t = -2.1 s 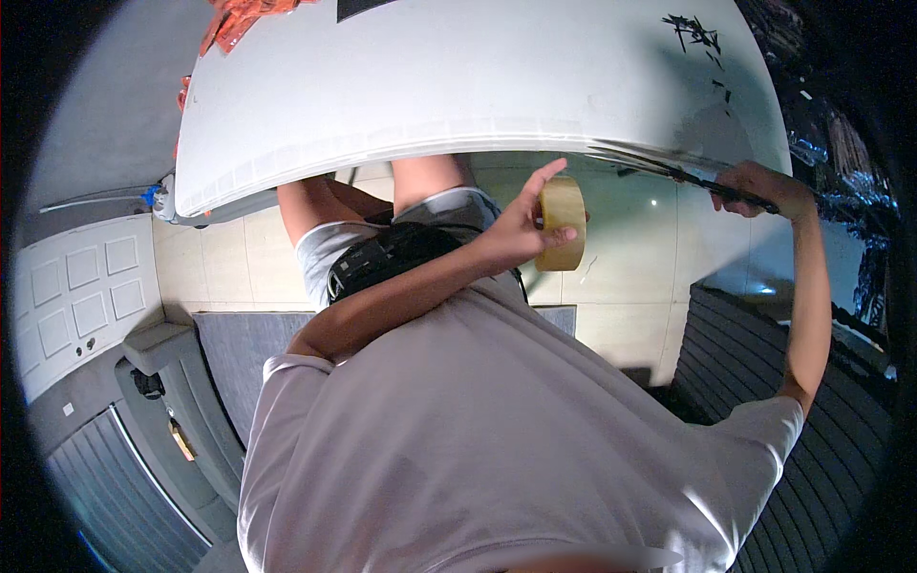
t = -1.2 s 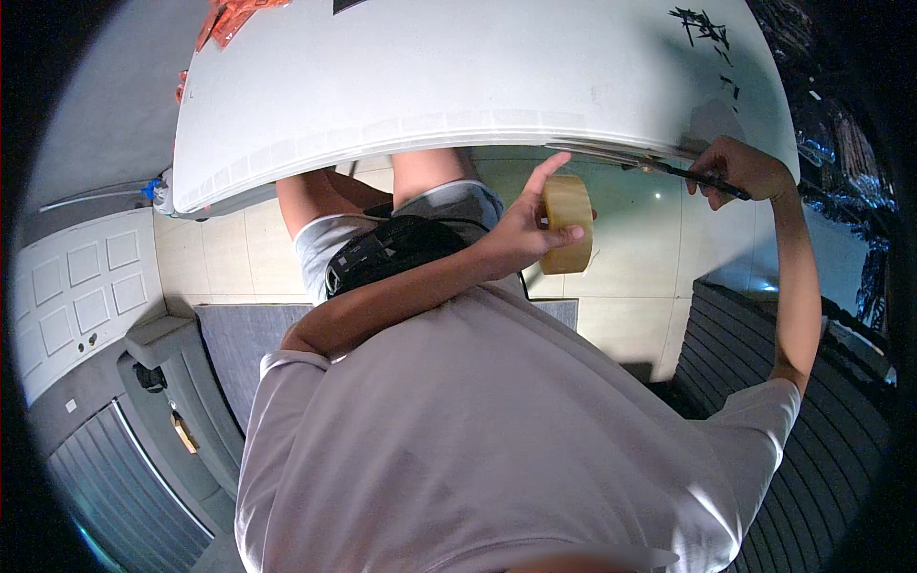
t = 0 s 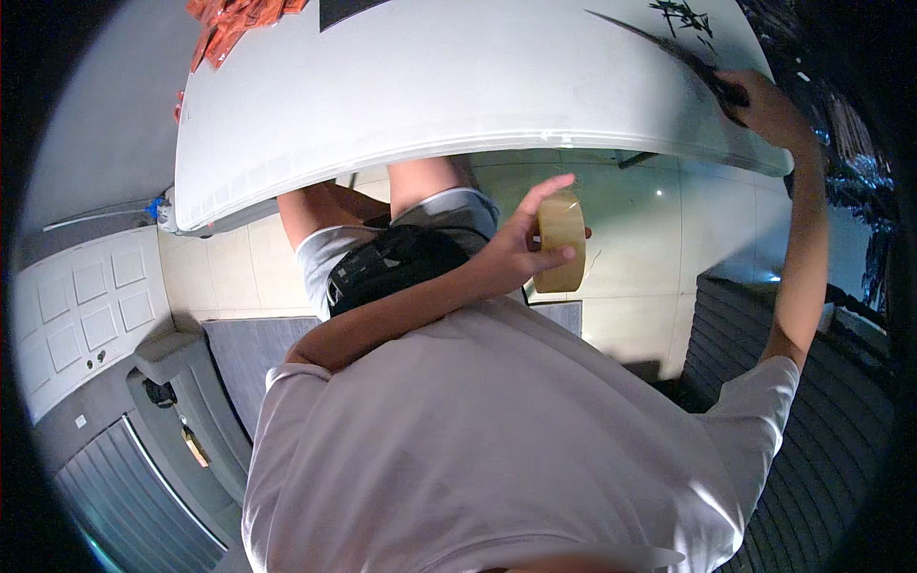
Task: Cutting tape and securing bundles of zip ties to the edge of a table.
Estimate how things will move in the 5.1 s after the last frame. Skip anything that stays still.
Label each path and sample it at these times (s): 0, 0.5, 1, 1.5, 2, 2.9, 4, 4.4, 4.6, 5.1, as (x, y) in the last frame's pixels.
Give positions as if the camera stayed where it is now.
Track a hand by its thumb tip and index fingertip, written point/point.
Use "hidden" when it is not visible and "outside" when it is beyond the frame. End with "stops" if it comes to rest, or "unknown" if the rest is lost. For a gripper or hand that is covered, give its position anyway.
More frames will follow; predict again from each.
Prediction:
roll of clear yellowish tape: (562, 241) (576, 238) (595, 240) (601, 234) stops
large black-handled scissors: (673, 52) (673, 31) (673, 31) (673, 31) (673, 31) (673, 31) (673, 31) (665, 25) (662, 26) (697, 97)
left hand: (575, 257)/(571, 179) (589, 257)/(588, 175) (611, 250)/(613, 189) (618, 246)/(610, 179) (617, 240)/(605, 171) (618, 234)/(607, 170) (613, 231)/(604, 171) (614, 237)/(608, 178) (611, 238)/(606, 178) (613, 237)/(604, 167)
right hand: (726, 106)/(719, 84) (593, 175)/(598, 178) (622, 218)/(630, 216) (614, 135)/(629, 136) (609, 127)/(622, 127) (597, 130)/(623, 126) (640, 92)/(663, 93) (704, 55)/(695, 33) (707, 66)/(702, 46) (728, 173)/(715, 145)

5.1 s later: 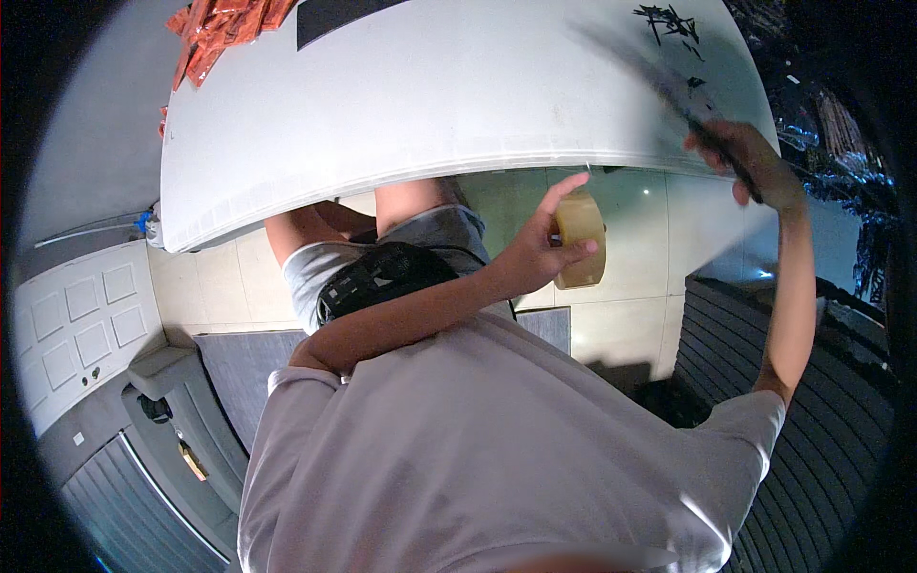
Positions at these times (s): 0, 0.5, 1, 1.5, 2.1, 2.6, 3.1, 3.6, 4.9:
roll of clear yellowish tape: (579, 241) (579, 240) (581, 239) (573, 256) (564, 275) (569, 268) (574, 265) (582, 266) (614, 251)
large black-handled scissors: (676, 106) (694, 182) (662, 173) (658, 170) (688, 131) (669, 41) stops
right hand: (710, 180)/(696, 151) (742, 217)/(735, 217) (715, 204)/(706, 201) (715, 205)/(703, 199) (740, 179)/(727, 163) (654, 110)/(630, 85) (632, 178)/(617, 169) (609, 216)/(619, 220) (621, 136)/(631, 136)

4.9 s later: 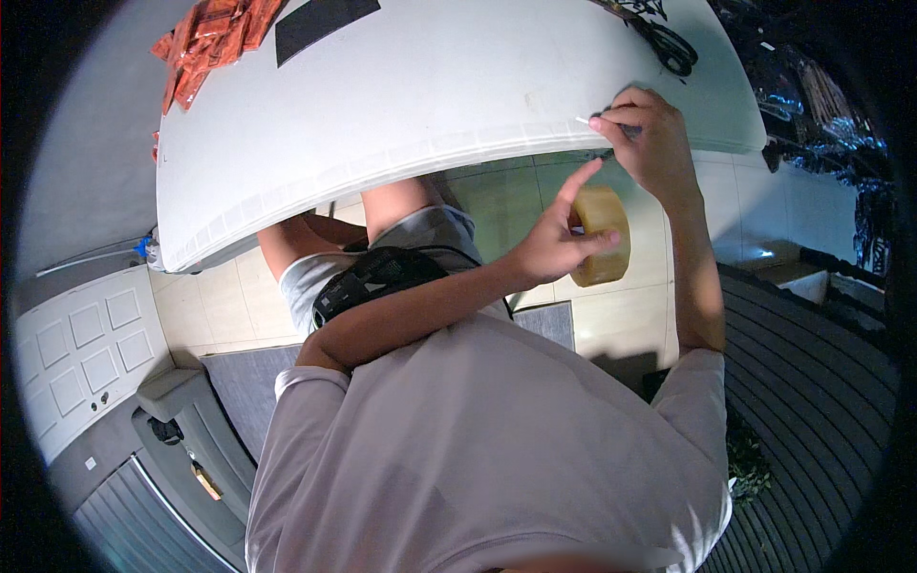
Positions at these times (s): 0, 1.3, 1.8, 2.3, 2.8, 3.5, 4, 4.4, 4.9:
roll of clear yellowish tape: (600, 236) (602, 237) (596, 232) (591, 226) (592, 224) (596, 230) (596, 230) (594, 229) (579, 270)
large black-handled scissors: (635, 20) (635, 20) (621, 13) (634, 13) (716, 177) (670, 148) (667, 145) (669, 143) (663, 63)
left hand: (617, 240)/(597, 163) (619, 238)/(603, 169) (612, 237)/(598, 168) (606, 232)/(591, 161) (605, 227)/(590, 154) (610, 233)/(589, 156) (612, 234)/(589, 155) (609, 236)/(593, 157) (587, 286)/(594, 207)
right hand: (595, 120)/(606, 120) (589, 125)/(637, 120) (666, 44)/(651, 22) (691, 69)/(664, 26) (756, 199)/(736, 187) (713, 168)/(686, 159) (721, 175)/(684, 150) (724, 175)/(689, 145) (725, 107)/(696, 76)

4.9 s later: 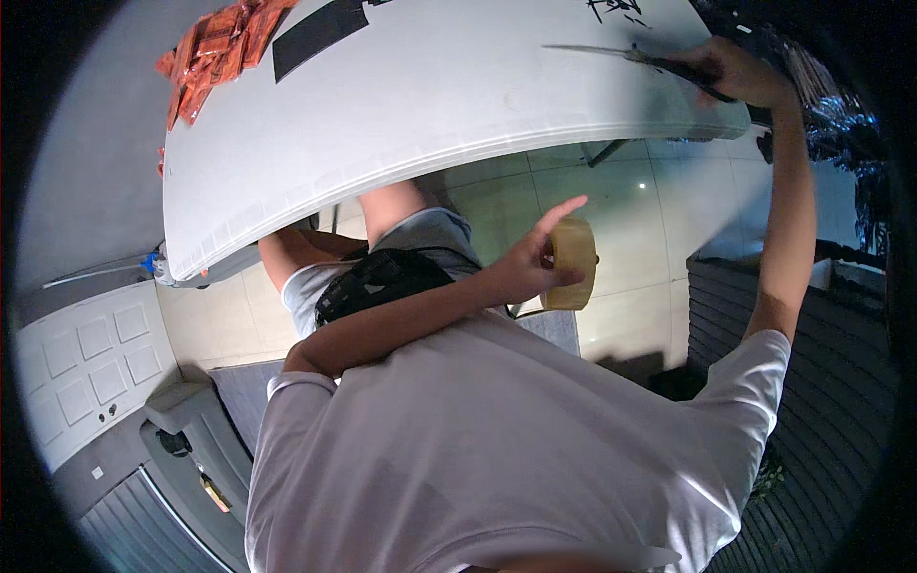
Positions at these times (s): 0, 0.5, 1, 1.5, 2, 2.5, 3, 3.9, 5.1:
roll of clear yellowish tape: (570, 265) (572, 242) (577, 243) (578, 240) (585, 239) (612, 230) (610, 226) (620, 244) (624, 244)
large black-handled scissors: (639, 56) (576, 21) stops
left hand: (579, 280)/(581, 203) (583, 257)/(574, 176) (592, 263)/(586, 181) (594, 266)/(582, 169) (601, 266)/(599, 185) (632, 234)/(618, 175) (627, 211)/(619, 169) (634, 236)/(618, 172) (640, 232)/(622, 173)
right hand: (705, 94)/(674, 66) (588, 119)/(594, 119) (588, 174)/(603, 174) (599, 154)/(605, 170) (600, 178)/(605, 178) (624, 126)/(636, 120) (647, 137)/(661, 129) (608, 119)/(618, 115) (610, 119)/(634, 95)

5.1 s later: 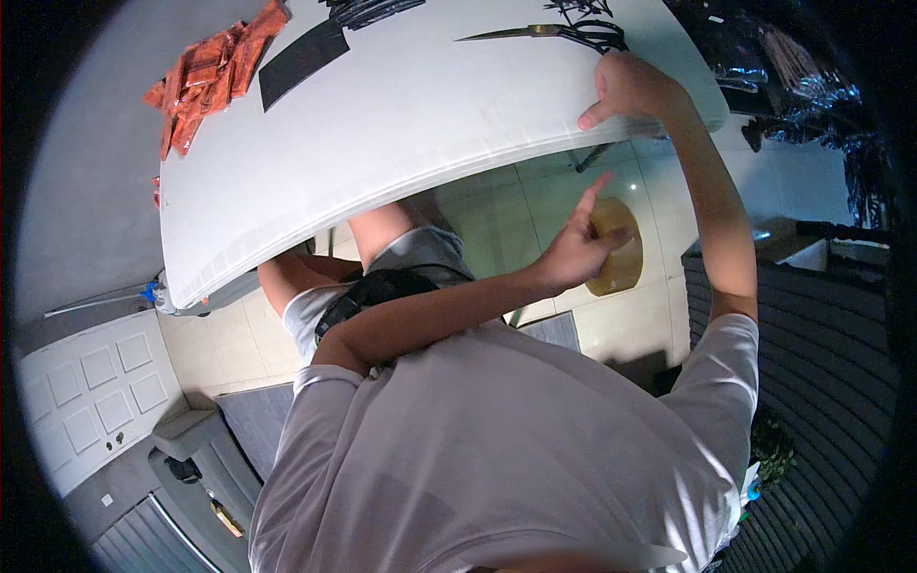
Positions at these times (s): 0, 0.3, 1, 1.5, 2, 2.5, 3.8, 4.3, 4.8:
roll of clear yellowish tape: (613, 246) (610, 246) (608, 240) (602, 236) (602, 236) (608, 238) (597, 260) (580, 283) (580, 283)
large black-handled scissors: (547, 30) (547, 30) (548, 32) (614, 33) (691, 162) (687, 149) (661, 152) (595, 41) (566, 23)
left hand: (628, 233)/(606, 177) (625, 235)/(602, 178) (621, 243)/(606, 184) (619, 238)/(595, 172) (619, 235)/(592, 168) (624, 239)/(597, 171) (611, 267)/(595, 193) (594, 299)/(594, 223) (593, 295)/(590, 221)
right hand: (591, 124)/(613, 98) (608, 86)/(621, 67) (607, 54)/(587, 35) (657, 71)/(643, 52) (745, 190)/(734, 183) (732, 167)/(725, 168) (721, 174)/(706, 156) (654, 74)/(640, 51) (569, 111)/(576, 28)

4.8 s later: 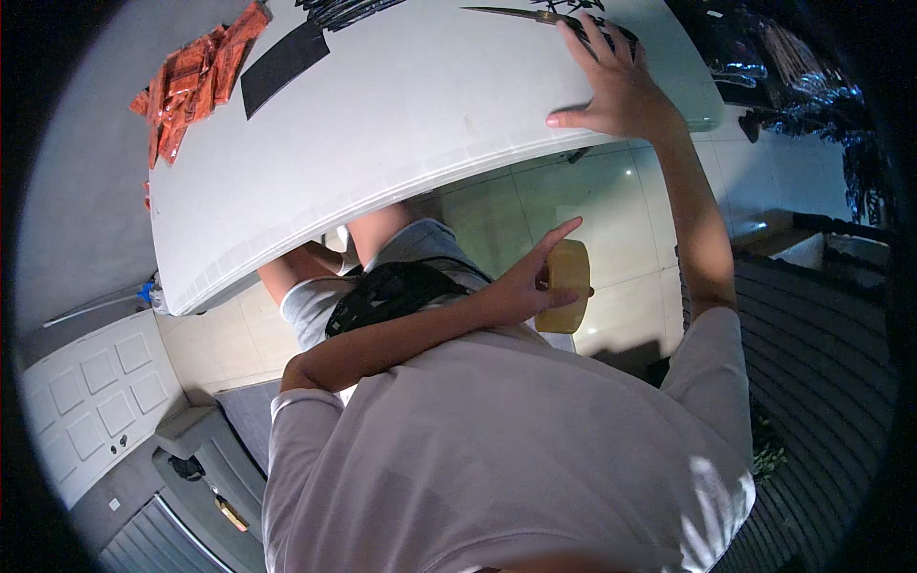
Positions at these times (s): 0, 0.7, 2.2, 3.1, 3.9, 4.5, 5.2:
roll of clear yellowish tape: (565, 286) (555, 264) (624, 233) stops
large black-handled scissors: (549, 17) (549, 17) (549, 17) (549, 17) (552, 20) (725, 147) (680, 149)
left hand: (577, 299)/(575, 224) (569, 285)/(563, 203) (639, 225)/(621, 173) (642, 221)/(622, 174) (637, 223)/(619, 173) (637, 225)/(616, 165) (635, 224)/(612, 161)
right hand: (555, 111)/(563, 26) (584, 126)/(580, 126) (611, 111)/(624, 115) (596, 117)/(635, 114) (608, 46)/(595, 25) (767, 169)/(757, 163) (720, 154)/(711, 159)

